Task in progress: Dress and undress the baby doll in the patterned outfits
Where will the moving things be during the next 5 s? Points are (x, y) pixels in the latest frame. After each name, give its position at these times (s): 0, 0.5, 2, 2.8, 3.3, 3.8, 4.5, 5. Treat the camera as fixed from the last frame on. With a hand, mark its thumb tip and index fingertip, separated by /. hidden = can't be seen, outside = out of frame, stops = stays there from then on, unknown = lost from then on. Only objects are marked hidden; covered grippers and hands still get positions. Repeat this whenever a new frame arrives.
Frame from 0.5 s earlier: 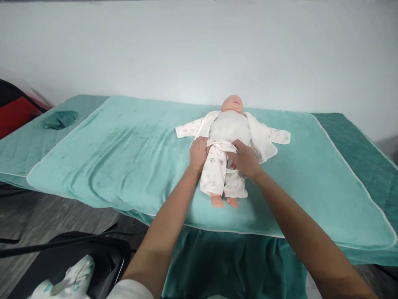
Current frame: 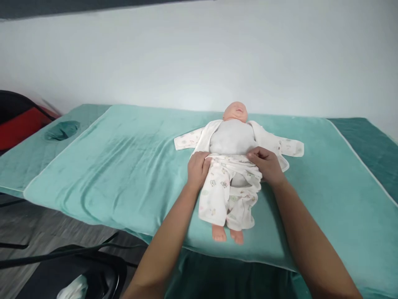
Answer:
white patterned baby pants: (229, 189) (229, 189) (229, 189) (228, 191) (227, 188) (227, 183) (228, 178) (229, 178)
white patterned baby jacket: (264, 141) (262, 140) (269, 150) (260, 140) stops
left hand: (208, 157)/(211, 156) (200, 145)/(197, 145) (189, 151)/(189, 150) (215, 160)/(219, 161) (217, 155)/(213, 157) (216, 143)/(215, 145) (213, 135)/(211, 138) (214, 142)/(212, 145)
right hand: (246, 153)/(250, 158) (250, 151)/(252, 158) (291, 164)/(292, 156) (246, 169)/(252, 167) (247, 155)/(252, 156) (242, 160)/(250, 157) (245, 139)/(253, 142) (250, 151)/(252, 151)

